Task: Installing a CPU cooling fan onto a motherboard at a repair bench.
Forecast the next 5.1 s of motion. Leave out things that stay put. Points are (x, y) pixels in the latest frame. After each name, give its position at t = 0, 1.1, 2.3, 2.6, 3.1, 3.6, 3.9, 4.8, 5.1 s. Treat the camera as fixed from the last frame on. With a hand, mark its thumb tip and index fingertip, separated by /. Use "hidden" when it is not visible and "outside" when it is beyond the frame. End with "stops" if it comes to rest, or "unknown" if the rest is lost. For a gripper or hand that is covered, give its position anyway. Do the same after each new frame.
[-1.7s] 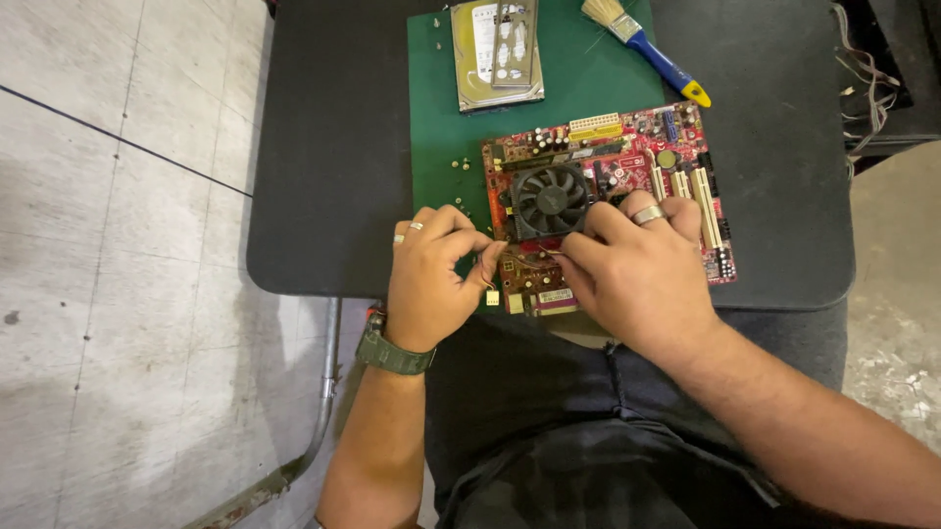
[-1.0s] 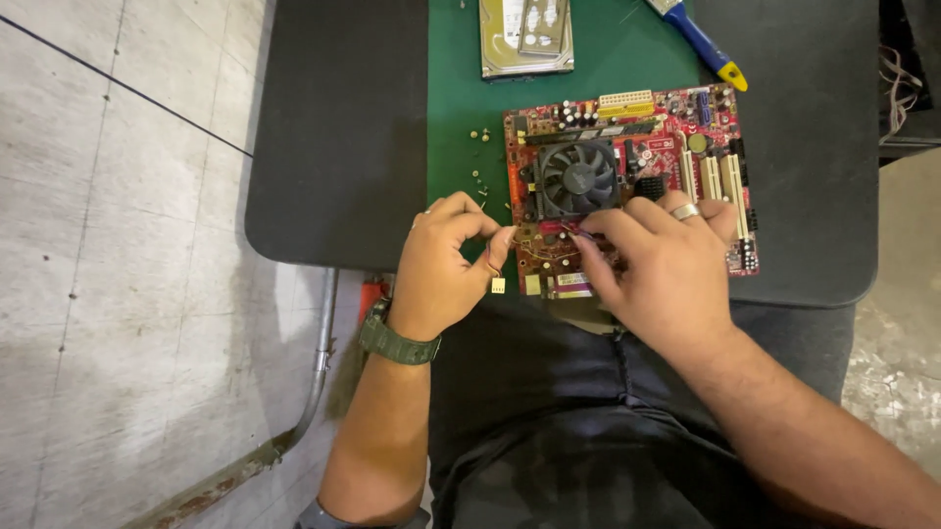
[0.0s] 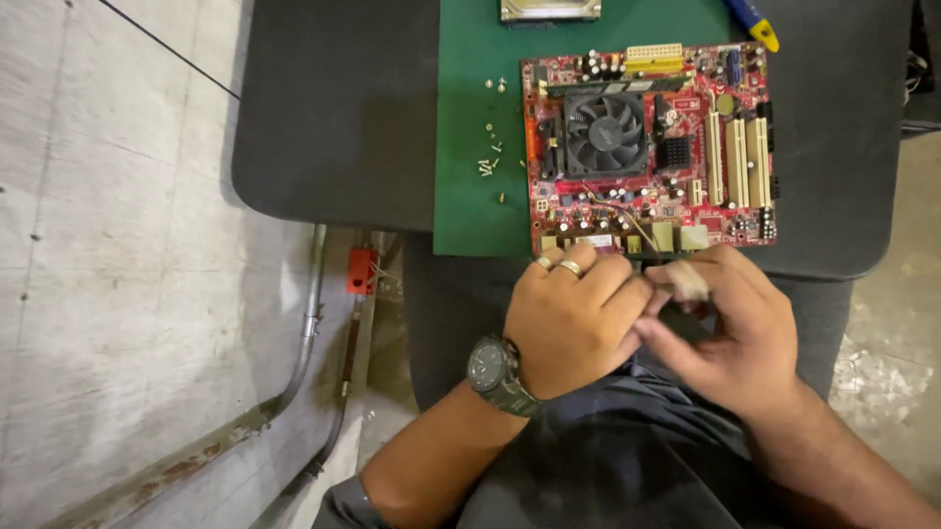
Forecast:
fan cable with white connector: (650, 253) (639, 263) (628, 262) (637, 261) (712, 154) (701, 163) (699, 161) (672, 125) (689, 131)
left hand: (647, 305)/(632, 299) (570, 185)/(580, 181) (574, 196)/(585, 186) (568, 214)/(580, 191) (573, 222)/(607, 186) (630, 240)/(617, 181) (646, 250)/(654, 198) (677, 261)/(659, 195) (701, 251)/(668, 200)
right hand: (637, 323)/(661, 282) (640, 312)/(645, 315) (637, 312)/(633, 313) (647, 308)/(644, 308) (769, 149)/(765, 157) (746, 174)/(739, 168) (743, 159)/(734, 162) (703, 115)/(694, 106) (732, 127)/(726, 126)

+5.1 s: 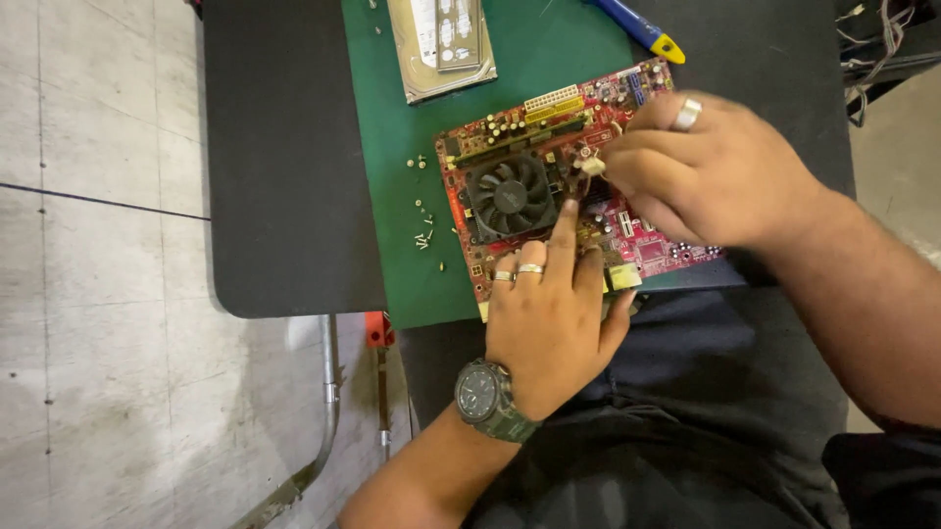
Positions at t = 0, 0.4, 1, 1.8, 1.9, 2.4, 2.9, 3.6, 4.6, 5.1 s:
fan cable with white connector: (587, 182) (601, 201) (636, 219) (584, 297) (581, 296) (605, 267) (619, 227) (528, 237) (524, 248) (517, 266)
left hand: (629, 293)/(590, 246) (609, 286)/(574, 232) (594, 285)/(565, 235) (574, 279)/(568, 235) (571, 278)/(569, 235) (531, 276)/(529, 245) (522, 273)/(520, 249) (518, 266)/(518, 263) (483, 237)/(517, 219) (491, 269)/(530, 238)
right hand: (619, 177)/(619, 173) (636, 200)/(643, 205) (678, 218)/(678, 221) (586, 358)/(588, 350) (585, 356)/(584, 348) (639, 301)/(634, 303) (669, 216)/(660, 209) (554, 241)/(566, 242) (523, 295)/(521, 287) (487, 345)/(484, 334)

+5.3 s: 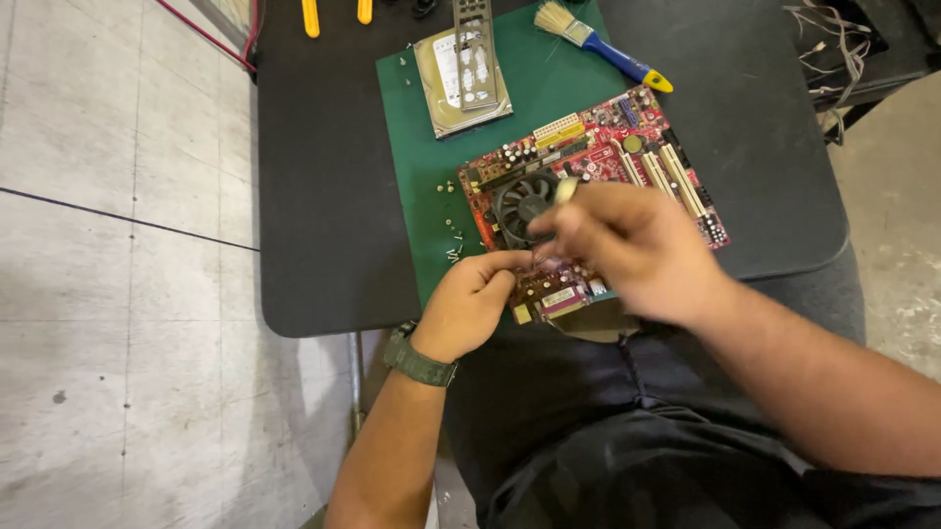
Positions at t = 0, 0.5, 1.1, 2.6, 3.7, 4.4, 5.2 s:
fan cable with white connector: (547, 232) (540, 265) (537, 281) (541, 257) (544, 241) (545, 254) (534, 256)
left hand: (508, 279)/(540, 257) (509, 276)/(539, 257) (523, 274)/(554, 255) (511, 243)/(531, 263) (521, 254)/(540, 259) (533, 262)/(546, 264) (516, 257)/(531, 266)
right hand: (559, 221)/(540, 240) (567, 286)/(564, 277) (538, 328)/(543, 324) (533, 281)/(563, 266) (560, 253)/(563, 241) (547, 265)/(565, 274) (554, 260)/(556, 254)

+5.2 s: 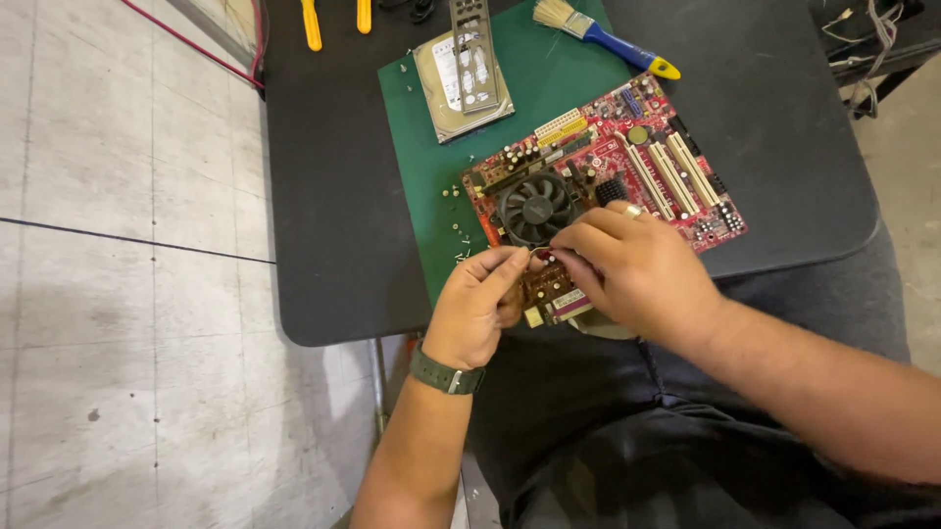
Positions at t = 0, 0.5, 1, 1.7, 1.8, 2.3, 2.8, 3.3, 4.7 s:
fan cable with white connector: (540, 253) (534, 252) (552, 264) (543, 251) (541, 250) (569, 235) (580, 243) (585, 247) (606, 235)
red motherboard with CPU fan: (598, 195) (598, 195) (598, 195) (598, 195) (598, 195) (598, 195) (598, 195) (598, 195) (574, 198)
left hand: (522, 254)/(538, 262) (538, 253)/(545, 245) (558, 279)/(562, 267) (552, 268)/(554, 257) (537, 259)/(545, 250) (548, 262)/(536, 251) (559, 258)/(554, 254) (519, 278)/(546, 256) (568, 305)/(515, 228)
right hand: (560, 256)/(561, 250) (545, 282)/(552, 276) (564, 263)/(560, 250) (562, 242)/(554, 243) (572, 236)/(562, 237) (607, 238)/(602, 207) (627, 238)/(627, 223) (636, 244)/(624, 240) (631, 220)/(619, 224)

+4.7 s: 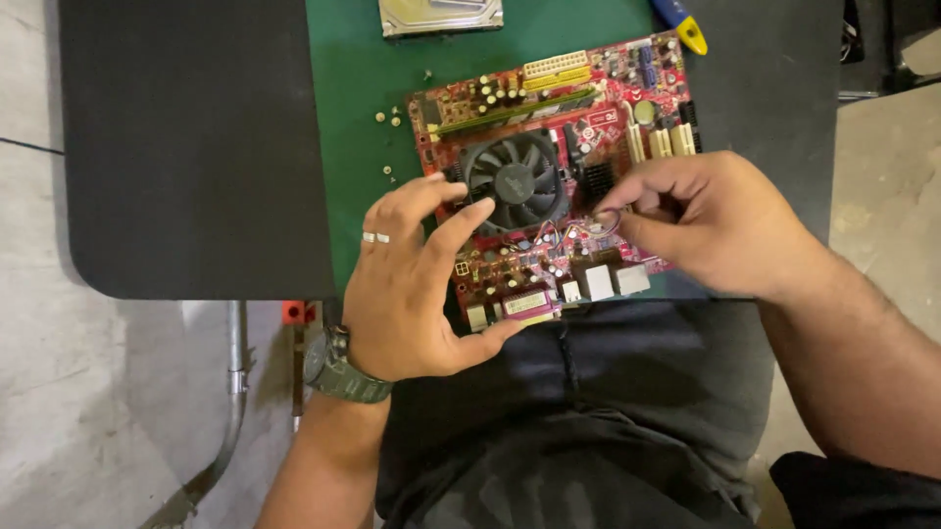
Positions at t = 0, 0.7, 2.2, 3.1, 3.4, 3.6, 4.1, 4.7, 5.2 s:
fan cable with white connector: (582, 229) (574, 233) (561, 226) (570, 218) (562, 225) (548, 228) (532, 233) (517, 228) (553, 237)
left hand: (529, 315)/(488, 203) (531, 316)/(471, 184) (543, 249)/(541, 251) (510, 287)/(526, 249) (511, 290)/(519, 257) (511, 296)/(517, 255) (495, 291)/(505, 258) (488, 274)/(497, 253) (490, 283)/(497, 261)
right hand: (616, 219)/(601, 219) (603, 222)/(592, 220) (589, 251)/(582, 242) (578, 220)/(582, 215) (582, 241)/(577, 219) (565, 257)/(546, 235) (549, 275)/(528, 249) (527, 274)/(510, 241) (682, 194)/(660, 196)

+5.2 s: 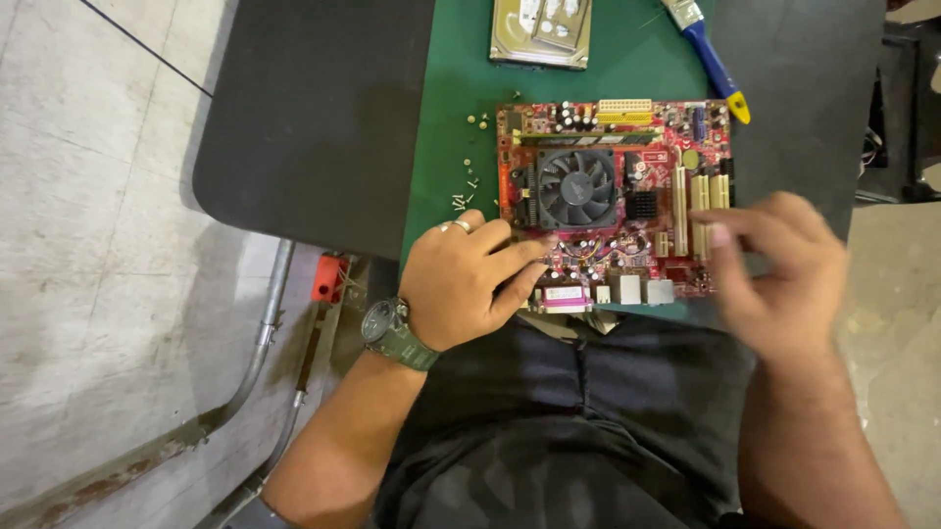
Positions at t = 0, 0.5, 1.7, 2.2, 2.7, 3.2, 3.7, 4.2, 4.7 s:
fan cable with white connector: (588, 257) (584, 244) hidden hidden hidden (613, 244) stops
left hand: (542, 263)/(549, 250) (541, 270)/(555, 247) (635, 378)/(662, 294) (744, 251)/(852, 132) outside outside outside outside/(406, 1) outside/(413, 4)
right hand: (714, 224)/(694, 225) (803, 238)/(777, 245) (836, 399)/(855, 297) (783, 292)/(833, 93) (796, 210)/(774, 55) (851, 64)/(837, 56) (823, 46)/(783, 84) (814, 52)/(782, 92) (800, 69)/(777, 103)

